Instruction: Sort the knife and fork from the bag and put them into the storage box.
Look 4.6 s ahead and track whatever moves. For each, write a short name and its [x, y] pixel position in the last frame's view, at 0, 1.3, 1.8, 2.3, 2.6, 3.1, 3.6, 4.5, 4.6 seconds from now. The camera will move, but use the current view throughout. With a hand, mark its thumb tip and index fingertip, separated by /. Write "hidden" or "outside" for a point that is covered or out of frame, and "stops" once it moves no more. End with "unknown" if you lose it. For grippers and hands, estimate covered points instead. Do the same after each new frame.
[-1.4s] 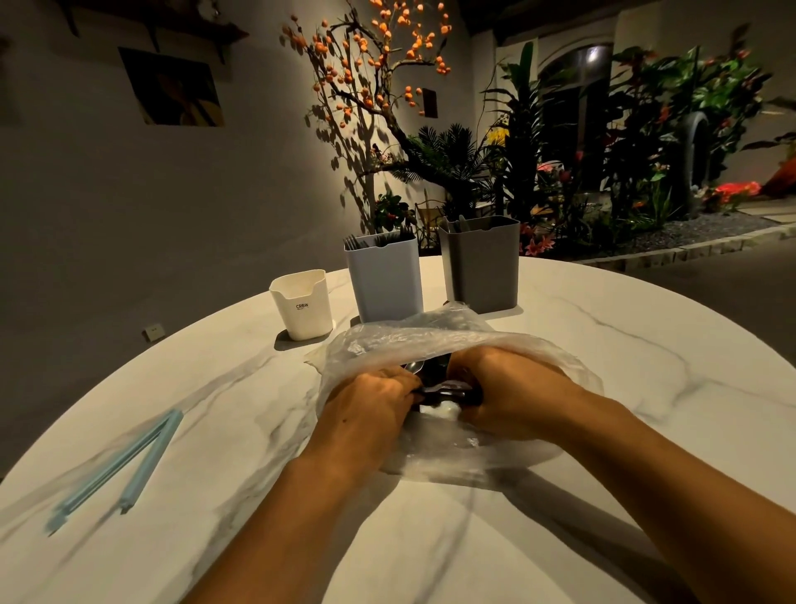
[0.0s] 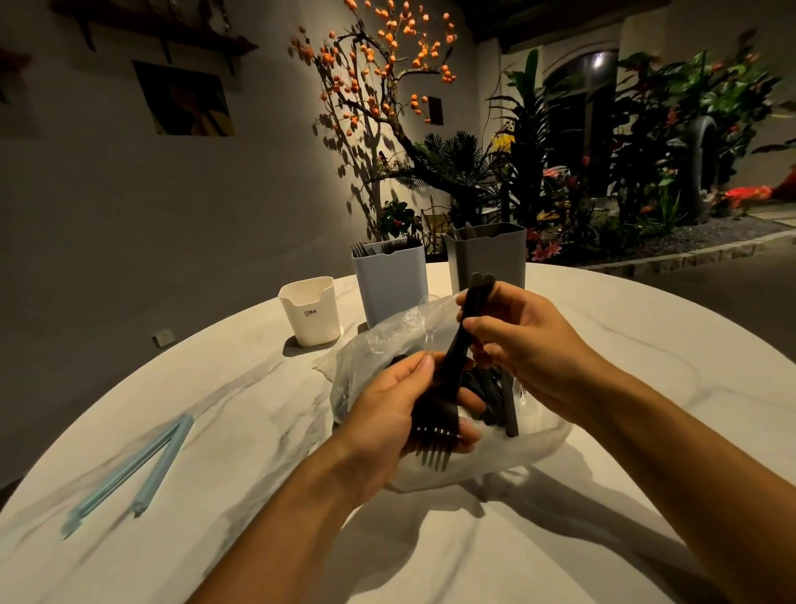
bunch of black plastic forks: [453, 371] [428, 420] [381, 415] [371, 358] [369, 284] [357, 238] [382, 205] hidden hidden
clear plastic spoon: hidden [315, 306] [337, 288] [342, 207] [336, 187] [343, 206] [309, 249] [299, 269] hidden
left hand: [432, 355]/[468, 361] [335, 320]/[374, 313] [345, 304]/[381, 305] [355, 223]/[393, 214] [342, 200]/[382, 212] [348, 214]/[375, 227] [312, 251]/[324, 249] [246, 281]/[262, 280] [250, 287]/[264, 286]
right hand: [464, 321]/[452, 304] [422, 414]/[416, 411] [384, 364]/[401, 371] [366, 243]/[361, 242] [366, 189]/[359, 170] [368, 174]/[355, 153] [383, 171]/[378, 154] [301, 258]/[297, 258] [314, 284]/[304, 283]

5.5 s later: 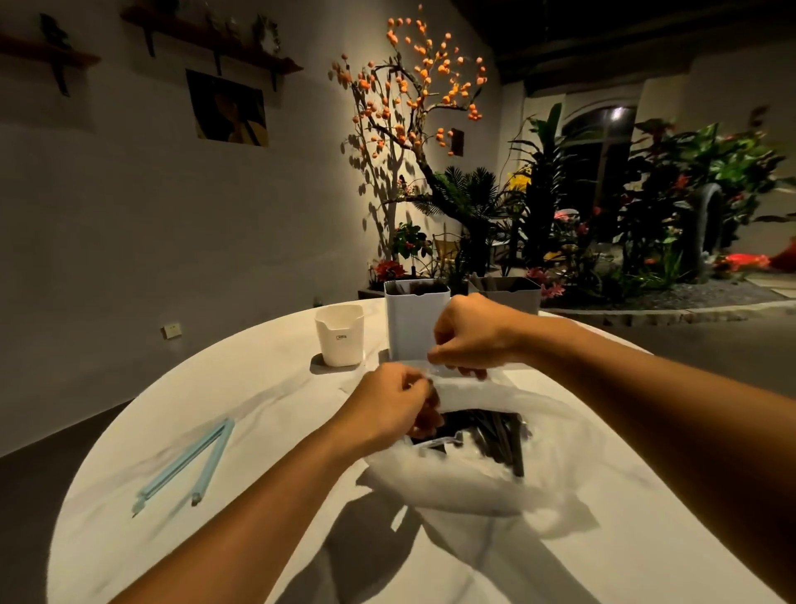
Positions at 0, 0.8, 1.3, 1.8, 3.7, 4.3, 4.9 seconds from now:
translucent plastic bag: [479, 448] [442, 416] [448, 428] [441, 428] [483, 429] [493, 450] [493, 450]
bunch of black plastic forks: hidden hidden hidden hidden hidden [428, 409] [401, 381]
left hand: [426, 379]/[439, 400] [475, 460]/[432, 354] [458, 450]/[436, 381] [417, 426]/[408, 400] [431, 417]/[417, 387] [430, 407]/[425, 385] [385, 348]/[392, 350]
right hand: [430, 354]/[448, 367] [430, 414]/[421, 392] [431, 426]/[437, 405] [436, 447]/[428, 426] [419, 446]/[409, 407] [442, 384]/[438, 386] [412, 419]/[421, 373]

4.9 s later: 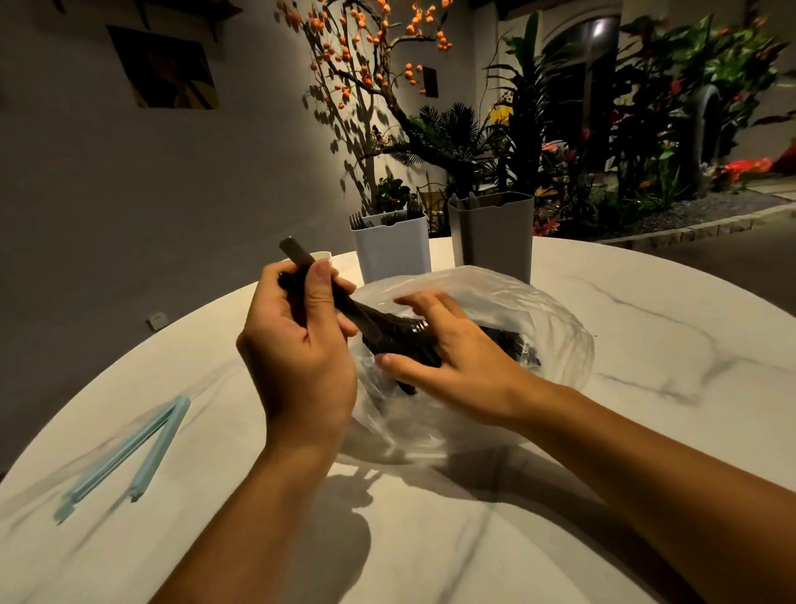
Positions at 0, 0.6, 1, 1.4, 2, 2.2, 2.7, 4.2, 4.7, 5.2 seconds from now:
bunch of black plastic forks: [354, 309] [344, 323] [354, 328] [344, 328] [407, 327] [390, 360] [353, 313] [387, 209] hidden hidden
left hand: [317, 263]/[330, 266] [317, 285]/[331, 290] [319, 295]/[329, 306] [309, 290]/[339, 307] [395, 312]/[402, 341] [398, 305]/[424, 346] [356, 261]/[383, 285] [340, 191]/[348, 202] [328, 178]/[351, 192] [376, 241]/[389, 279]
right hand: [378, 356]/[388, 302] [377, 343]/[366, 343] [397, 338]/[382, 327] [402, 335]/[382, 332] [407, 316]/[398, 287] [415, 293]/[417, 266] [368, 241]/[344, 203] [386, 195]/[376, 188] [402, 180]/[392, 179] [410, 270]/[414, 283]

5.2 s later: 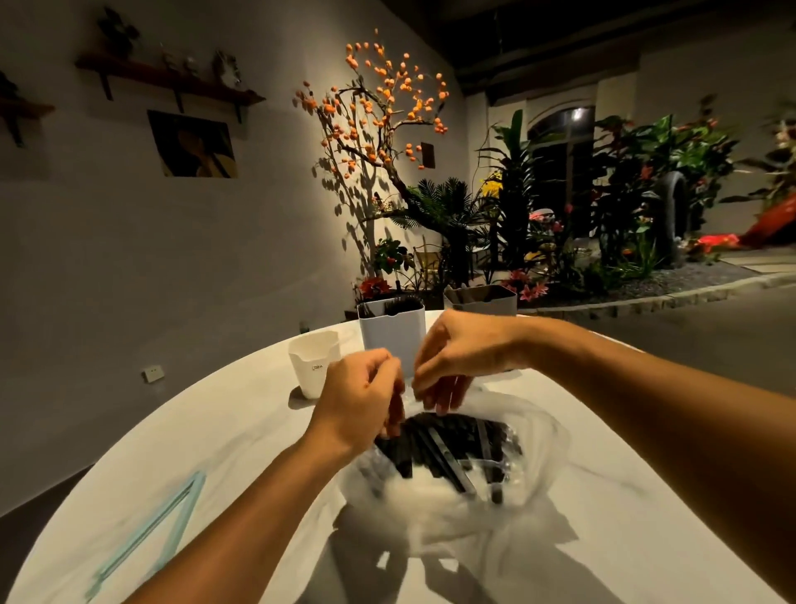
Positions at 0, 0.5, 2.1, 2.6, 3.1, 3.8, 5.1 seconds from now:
translucent plastic bag: [454, 461] [447, 426] [451, 440] [453, 436] [458, 447] stops
bunch of black plastic forks: hidden hidden hidden hidden [395, 448] [369, 417] [386, 281]
left hand: [388, 356]/[397, 388] [445, 456]/[405, 356] [423, 453]/[406, 410] [417, 473]/[412, 428] [400, 421]/[407, 415] [364, 405]/[401, 396] [377, 294]/[398, 302]
right hand: [415, 382]/[418, 391] [478, 443]/[460, 427] [439, 461]/[443, 429] [423, 464]/[411, 414] [420, 408]/[411, 428] [425, 428]/[411, 428] [404, 235]/[396, 216]

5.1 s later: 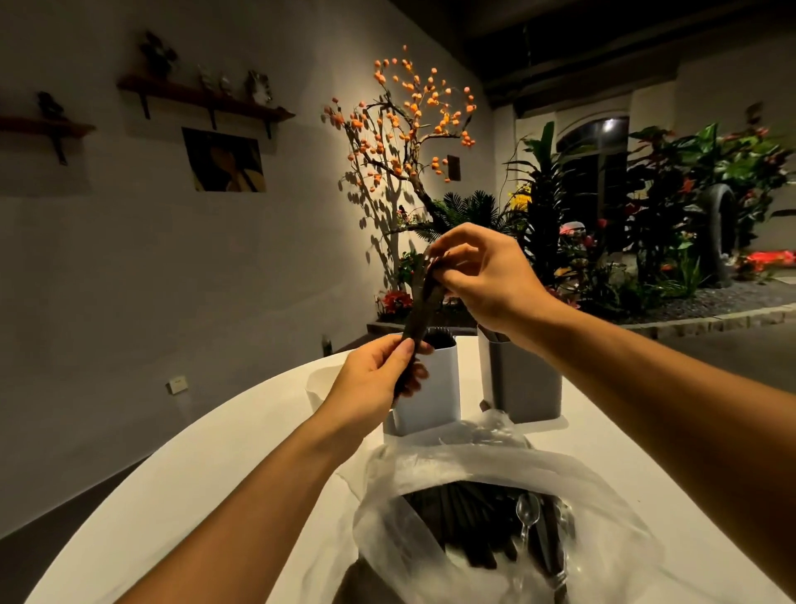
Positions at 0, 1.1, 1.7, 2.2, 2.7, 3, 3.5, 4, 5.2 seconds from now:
translucent plastic bag: [498, 523] [498, 523] [480, 524] [487, 504] [496, 509] [491, 513] [489, 510] [500, 511] [495, 510]
bunch of black plastic forks: [417, 324] [428, 339] hidden hidden hidden hidden hidden hidden hidden
left hand: [406, 339]/[429, 348] [377, 355]/[382, 316] [455, 509]/[445, 448] [483, 526]/[445, 431] [478, 538]/[439, 456] [460, 530]/[414, 455] [462, 536]/[424, 459] [425, 493]/[456, 526] [465, 539]/[473, 590]
right hand: [438, 272]/[430, 250] [438, 328]/[429, 323] [519, 529]/[517, 516] [484, 505]/[487, 474] [461, 511]/[454, 459] [456, 523]/[453, 465] [480, 584]/[478, 528] [438, 585]/[437, 535] [514, 458]/[504, 457]

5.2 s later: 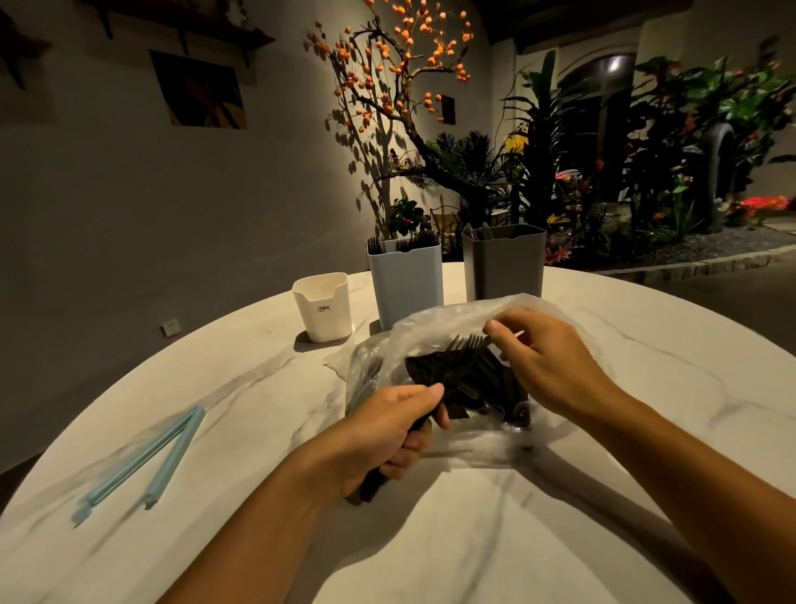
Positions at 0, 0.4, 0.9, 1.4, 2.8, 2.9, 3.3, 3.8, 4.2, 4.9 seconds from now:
bunch of black plastic forks: [423, 413] [429, 427] [425, 423] [420, 434] [395, 201] [398, 200] [425, 173] [404, 243] [409, 230] hidden
left hand: [439, 384]/[446, 425] [441, 397]/[464, 420] [439, 377]/[461, 412] [435, 340]/[467, 390] [395, 159]/[415, 202] [390, 158]/[420, 204] [366, 210]/[380, 217] [375, 268]/[370, 225] [365, 249]/[371, 206] [444, 372]/[436, 320]
right hand: [489, 321]/[481, 326] [483, 351]/[480, 340] [463, 367]/[453, 348] [447, 356]/[439, 346] [414, 137]/[408, 117] [419, 142]/[412, 120] [445, 134]/[441, 114] [410, 237]/[396, 228] [430, 220]/[416, 206] [506, 371]/[507, 380]

